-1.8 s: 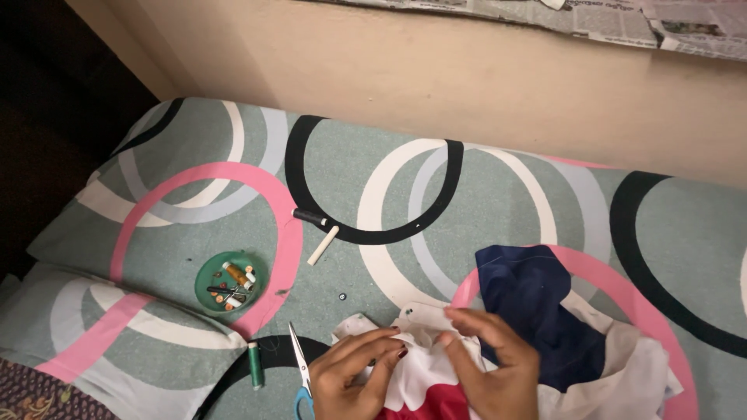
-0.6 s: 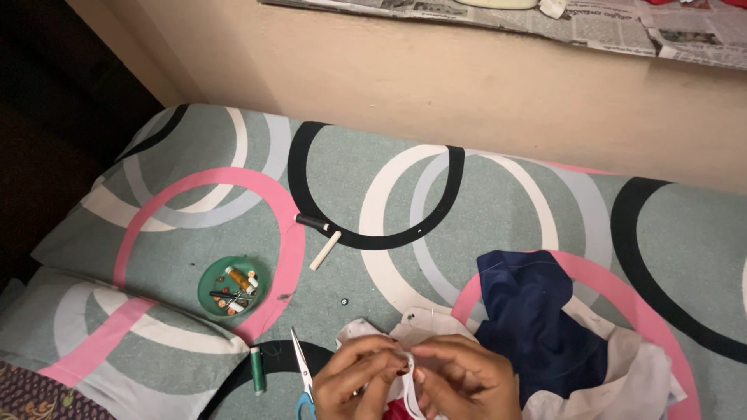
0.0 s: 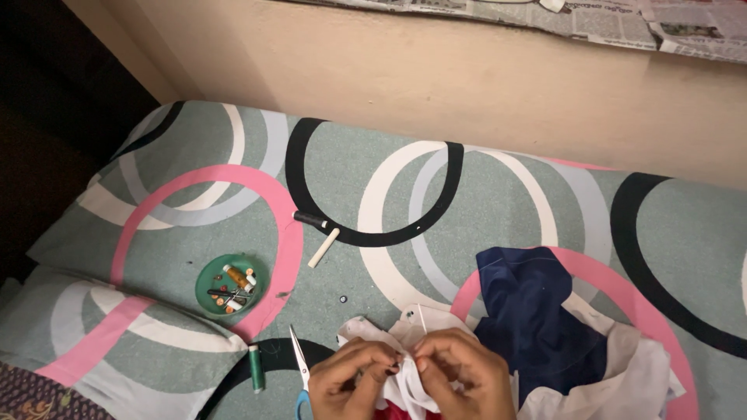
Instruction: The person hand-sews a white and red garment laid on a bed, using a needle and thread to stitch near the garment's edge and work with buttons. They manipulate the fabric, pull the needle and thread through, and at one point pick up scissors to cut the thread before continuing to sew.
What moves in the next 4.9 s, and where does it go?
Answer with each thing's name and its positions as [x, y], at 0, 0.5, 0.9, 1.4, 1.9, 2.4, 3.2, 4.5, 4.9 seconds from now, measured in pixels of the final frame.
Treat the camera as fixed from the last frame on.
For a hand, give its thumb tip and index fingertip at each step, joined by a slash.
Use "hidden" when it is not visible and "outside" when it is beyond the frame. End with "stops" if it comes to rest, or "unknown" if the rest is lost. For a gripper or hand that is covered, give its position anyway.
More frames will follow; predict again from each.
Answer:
white, red and navy garment: [409, 391] [383, 384] [373, 377] [372, 376] [375, 375] [396, 379] [405, 376] [392, 379] [411, 390]
sewing needle with thread: [423, 321] [406, 341] hidden hidden hidden [442, 342] hidden hidden [425, 333]
left hand: [390, 361]/[389, 357] [358, 350]/[353, 347] [340, 339]/[335, 330] [344, 338]/[341, 329] [340, 326]/[336, 317] [339, 328]/[336, 318] [349, 328]/[349, 319] [355, 335]/[355, 322] [386, 351]/[385, 343]
right hand: [423, 361]/[422, 353] [408, 392]/[403, 377] [382, 395]/[390, 386] [384, 392]/[383, 379] [394, 397]/[397, 391] [433, 355]/[437, 335] [444, 342]/[446, 336] [401, 374]/[401, 351] [432, 370]/[431, 365]

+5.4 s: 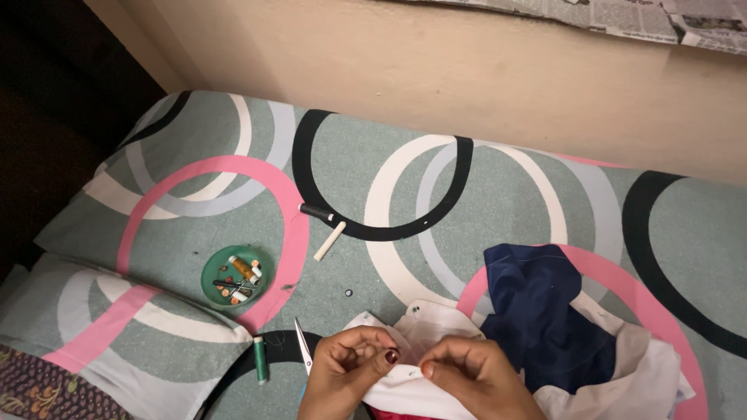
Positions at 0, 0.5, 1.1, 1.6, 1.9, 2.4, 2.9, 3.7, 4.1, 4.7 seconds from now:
white, red and navy garment: [414, 392] [423, 389] [410, 388] [431, 388] [425, 398] [419, 395] [418, 400] [438, 393] [442, 391] [414, 389]
sewing needle with thread: hidden hidden [414, 339] hidden hidden hidden hidden [456, 299] [477, 293] [422, 365]
left hand: [394, 358]/[395, 349] [409, 376]/[409, 366] [404, 362]/[407, 354] [410, 386]/[410, 376] [411, 387]/[414, 380] [408, 374]/[405, 359] [408, 379]/[408, 356] [407, 387]/[414, 367] [413, 392]/[416, 376] [399, 361]/[402, 351]
right hand: [427, 372]/[422, 373] [433, 353]/[430, 345] [430, 354]/[433, 344] [443, 345]/[428, 332] [434, 380]/[442, 378] [429, 372]/[424, 368] [422, 375]/[424, 369] [491, 329]/[460, 326] [481, 332]/[464, 319] [441, 385]/[432, 376]

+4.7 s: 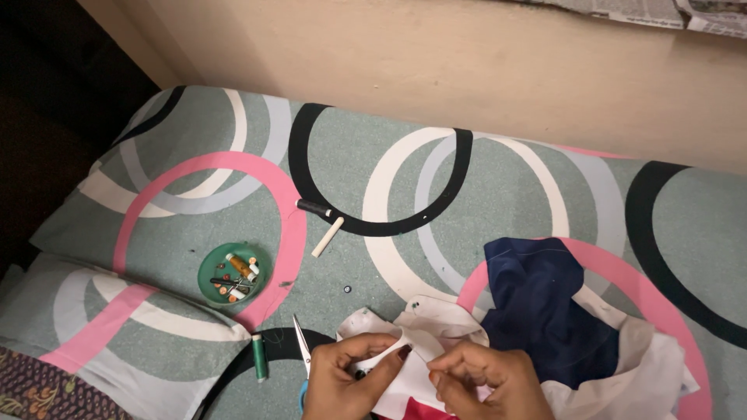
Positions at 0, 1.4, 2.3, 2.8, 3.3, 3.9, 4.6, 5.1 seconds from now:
white, red and navy garment: [414, 385] [417, 388] [409, 377] [407, 379] [410, 384] [414, 385] [447, 384] [427, 394]
sewing needle with thread: [423, 360] [420, 349] [425, 354] [415, 347] [417, 345] [417, 343] hidden hidden
left hand: [399, 357]/[402, 346] [409, 355]/[404, 332] [393, 339]/[393, 319] [393, 334]/[392, 319] [396, 344]/[396, 324] [404, 358]/[406, 337] [425, 383]/[430, 370] [406, 372]/[418, 362]
right hand: [442, 381]/[433, 371] [429, 360]/[424, 347] [433, 370]/[429, 348] [432, 370]/[425, 346] [428, 367]/[422, 344] [424, 359]/[422, 345] [474, 345]/[449, 324] [468, 371]/[469, 399]

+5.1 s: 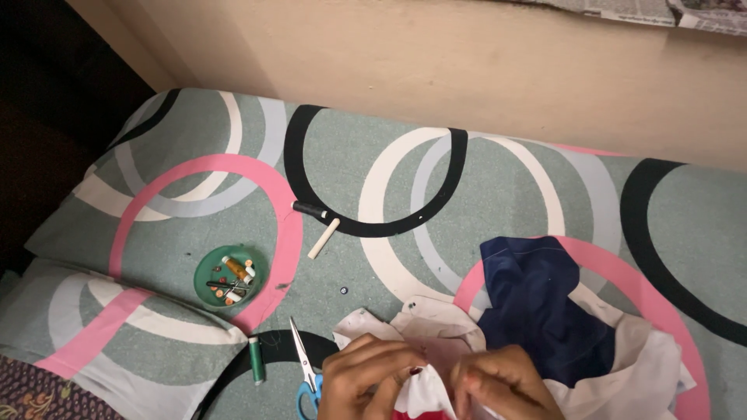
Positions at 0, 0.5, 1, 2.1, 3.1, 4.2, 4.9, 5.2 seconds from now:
white, red and navy garment: [425, 394] [437, 395] [443, 394] [435, 391] [444, 396] [440, 397] [432, 387] [431, 385]
sewing needle with thread: hidden [448, 348] hidden hidden hidden hidden [432, 342] [436, 341]
left hand: [404, 373]/[415, 363] [424, 381]/[430, 366] [429, 380]/[435, 367] [422, 368]/[436, 357] [417, 371]/[433, 359] [416, 372]/[429, 357] [410, 361]/[406, 332] [414, 357]/[388, 320]
right hand: [466, 371]/[468, 399] [444, 345]/[441, 353] [495, 310]/[483, 310] [454, 347]/[445, 343] [455, 357]/[448, 353] [450, 365]/[445, 342] [450, 350]/[440, 339] [446, 349]/[438, 337]

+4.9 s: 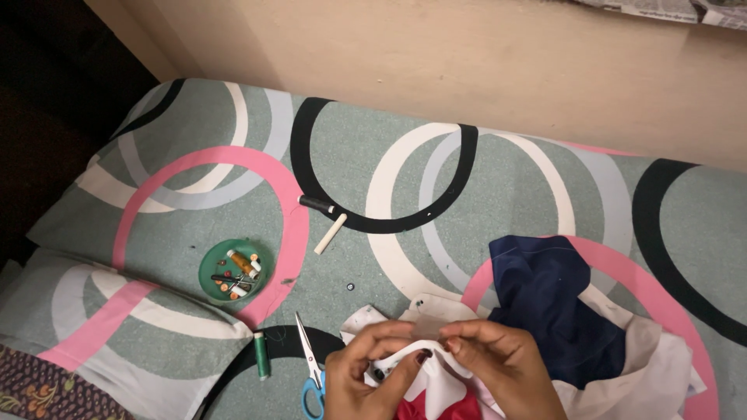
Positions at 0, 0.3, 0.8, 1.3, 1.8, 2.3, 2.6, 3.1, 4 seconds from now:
white, red and navy garment: [437, 385] [437, 383] [431, 386] [428, 380] [427, 379] [419, 380] [419, 382] [425, 384] [427, 379]
sewing needle with thread: [437, 339] [441, 339] [448, 338] [457, 336] [444, 340] [432, 344] stops
left hand: [416, 359]/[412, 329] [419, 354]/[394, 318] [424, 349]/[399, 311] [416, 338]/[387, 290] [415, 340]/[381, 283] [411, 341]/[364, 276] [414, 341]/[367, 277] [412, 347]/[403, 307] [405, 339]/[395, 329]
right hand: [455, 348]/[445, 337] [452, 348]/[443, 335] [450, 340]/[451, 347] [487, 338]/[487, 335] [518, 337]/[512, 326] [448, 363]/[443, 345] [442, 361]/[436, 345] [437, 356]/[432, 342] [445, 341]/[435, 330]

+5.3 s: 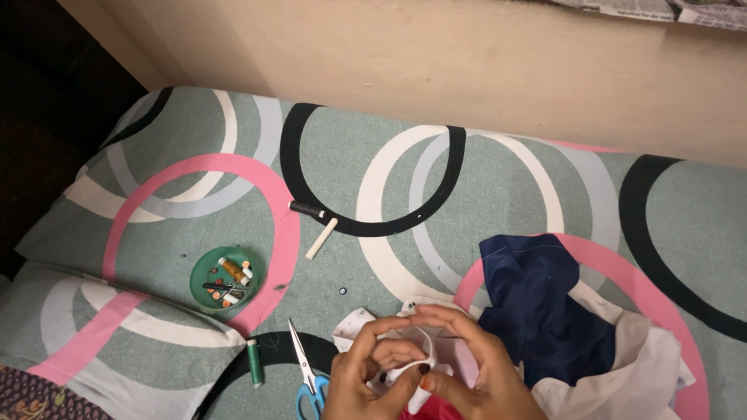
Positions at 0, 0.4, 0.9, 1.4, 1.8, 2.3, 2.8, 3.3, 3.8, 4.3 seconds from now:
white, red and navy garment: [420, 394] [426, 393] [441, 392] [442, 397] [441, 394] [458, 393] [449, 393] [448, 393] [443, 390] [441, 390]
left hand: [416, 369]/[409, 321] [418, 381]/[412, 322] [420, 382]/[414, 323] [427, 385]/[431, 328] [425, 384]/[425, 318] [438, 391]/[431, 316] [426, 381]/[418, 308] [432, 379]/[418, 305] [427, 373]/[407, 303] [422, 369]/[401, 304]
right hand: [421, 380]/[420, 314] [432, 378]/[431, 317] [445, 350]/[436, 361] [437, 347]/[436, 355] [471, 323]/[465, 314] [526, 302]/[517, 304] [483, 325]/[478, 329] [478, 339]/[464, 341] [462, 341]/[457, 345] [466, 343]/[453, 343]

